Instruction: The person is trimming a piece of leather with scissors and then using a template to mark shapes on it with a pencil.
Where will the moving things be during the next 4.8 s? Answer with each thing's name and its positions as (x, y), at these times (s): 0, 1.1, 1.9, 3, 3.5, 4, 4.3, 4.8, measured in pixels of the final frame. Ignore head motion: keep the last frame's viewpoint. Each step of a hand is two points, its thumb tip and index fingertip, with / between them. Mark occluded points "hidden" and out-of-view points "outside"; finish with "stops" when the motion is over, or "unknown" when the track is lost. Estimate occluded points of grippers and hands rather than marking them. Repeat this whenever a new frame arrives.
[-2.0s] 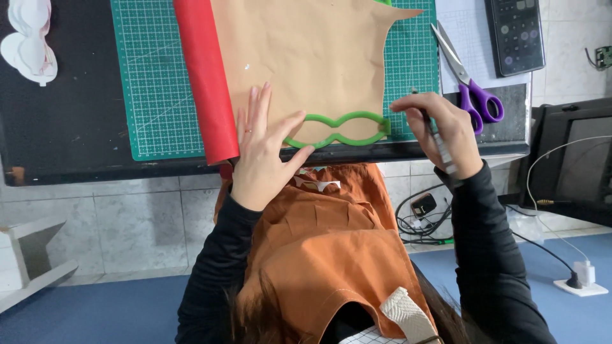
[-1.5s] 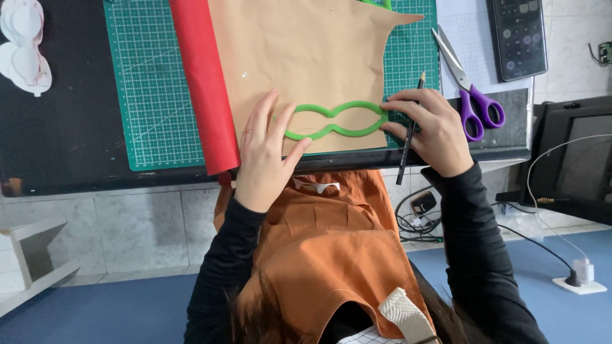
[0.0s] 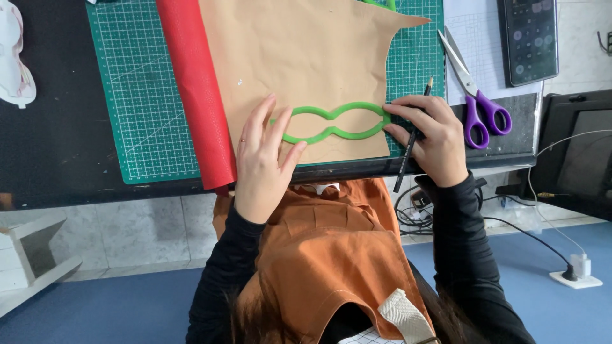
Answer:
black pencil: (414, 135) (414, 135) (420, 123) (343, 126) (374, 98) (400, 87) (403, 86) (348, 123)
left hand: (306, 141)/(291, 109) (307, 140)/(293, 108) (313, 147)/(303, 110) stops
right hand: (385, 122)/(387, 105) (386, 121)/(387, 104) (365, 124)/(374, 111) (295, 131)/(309, 128) (331, 120)/(342, 115) (352, 111)/(365, 107) (358, 110)/(371, 106) (302, 127)/(317, 123)

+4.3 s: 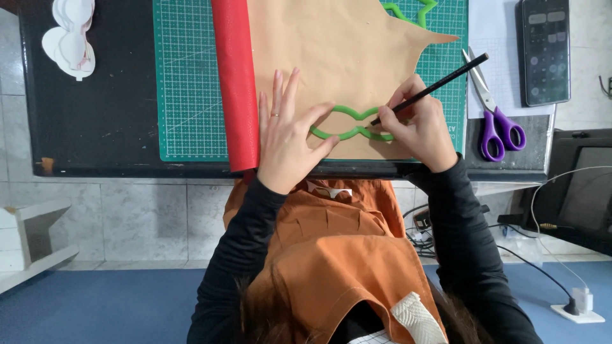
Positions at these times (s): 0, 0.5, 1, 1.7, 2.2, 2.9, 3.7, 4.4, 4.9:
black pencil: (428, 90) (376, 119) (401, 134) (454, 118) (468, 130) (435, 126) (447, 117) (458, 108) (455, 51)
green rounded bow template: (360, 123) (361, 124) (357, 124) (361, 122) (361, 121) (360, 122) (361, 123) (320, 73) outside
left hand: (339, 140)/(333, 106) (334, 143)/(332, 107) (338, 140)/(332, 107) (340, 139)/(334, 105) (341, 139)/(334, 105) (340, 138)/(332, 106) (340, 139)/(333, 106) (297, 97)/(268, 50) outside
right hand: (383, 110)/(396, 107) (331, 119)/(345, 116) (357, 118)/(369, 120) (404, 107)/(419, 113) (424, 117)/(435, 122) (386, 122)/(401, 123) (435, 113)/(427, 106) (424, 109)/(433, 83) (424, 44)/(434, 25)

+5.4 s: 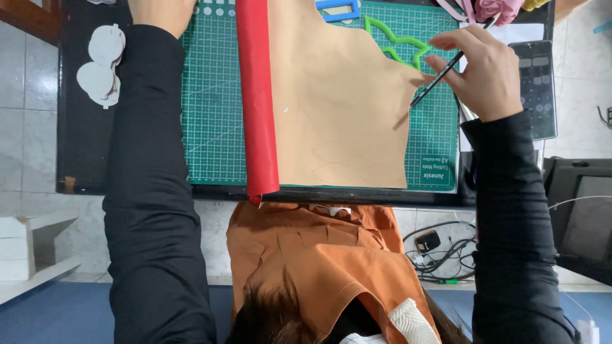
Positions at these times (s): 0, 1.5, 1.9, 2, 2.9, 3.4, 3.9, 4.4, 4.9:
black pencil: (455, 60) (432, 50) (455, 79) (462, 88) (438, 134) stops
green notched bow-tail template: (394, 45) (399, 38) (415, 59) (420, 66) (390, 118) stops
left hand: outside (341, 183)/(330, 147) (347, 168)/(317, 124) (354, 155)/(324, 110) (362, 137)/(354, 104) (355, 134)/(352, 102) stops
right hand: (428, 56)/(437, 40) (410, 61)/(432, 32) unknown

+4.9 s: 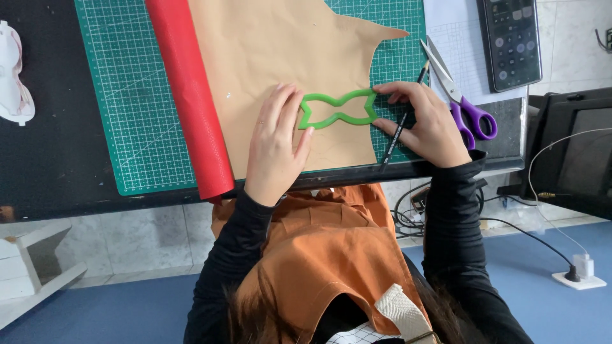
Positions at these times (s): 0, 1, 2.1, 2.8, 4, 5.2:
black pencil: (406, 113) (406, 114) (410, 121) (410, 119) (379, 86) (379, 109)
left hand: (311, 126)/(303, 91) (319, 125)/(304, 93) (331, 129)/(319, 98) (328, 128)/(319, 97) stops
right hand: (374, 120)/(382, 85) (373, 122)/(381, 86) (382, 128)/(386, 98) (380, 128)/(383, 99) (336, 93)/(351, 90) (334, 102)/(351, 104)

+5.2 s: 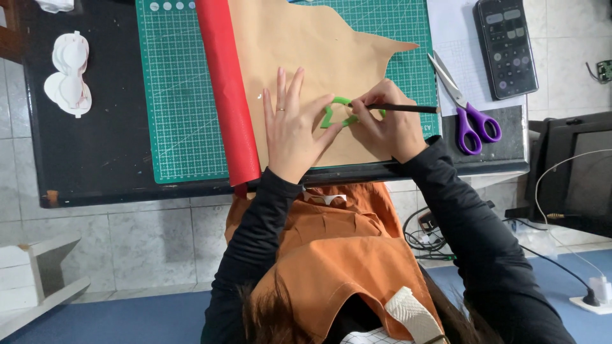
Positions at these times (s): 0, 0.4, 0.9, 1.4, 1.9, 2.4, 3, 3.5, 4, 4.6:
black pencil: (393, 107) (413, 106) (437, 88) (422, 108) (428, 118) (407, 103) (382, 96) (386, 85) (464, 79) (414, 129)
green notched bow-tail template: (353, 111) (355, 111) (358, 111) (359, 110) (357, 109) (355, 110) (351, 109) (352, 109) (355, 110) (360, 126)
right hand: (351, 100)/(367, 102) (367, 102)/(383, 103) (397, 91)/(411, 88) (388, 98)/(400, 103) (395, 109)/(405, 113) (370, 103)/(383, 105) (342, 107)/(358, 104) (347, 98)/(358, 97) (418, 68)/(431, 63) (382, 140)/(388, 107)

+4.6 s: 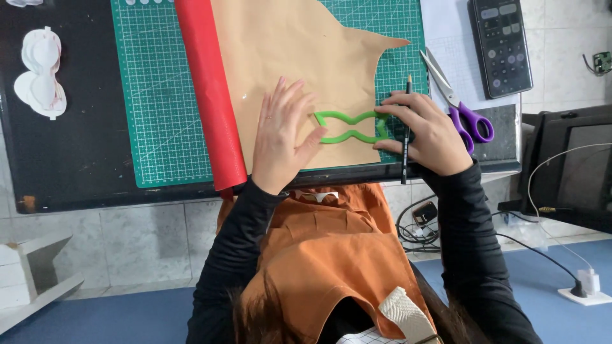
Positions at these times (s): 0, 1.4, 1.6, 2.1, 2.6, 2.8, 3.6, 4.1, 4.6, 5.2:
black pencil: (406, 130) (397, 92) (398, 95) (407, 98) (406, 95) (406, 93) (408, 96) (409, 95) (407, 95) (412, 96)
green notched bow-tail template: (351, 127) (341, 85) (343, 88) stops
left hand: (331, 132)/(316, 95) (329, 143)/(289, 93) (338, 115)/(306, 69) (328, 112)/(315, 76) (320, 106)/(312, 70) (317, 106)/(311, 70) (324, 104)/(315, 70) (327, 104)/(317, 71) (326, 104)/(316, 71) (323, 107)/(319, 75)
right hand: (374, 141)/(379, 108) (362, 107)/(379, 62) (367, 105)/(377, 67) (377, 100)/(377, 66) (377, 99)/(378, 66) (376, 99)/(378, 67) (377, 100)/(379, 68) (379, 100)/(380, 69) (378, 99)/(379, 68) (386, 93)/(382, 67)

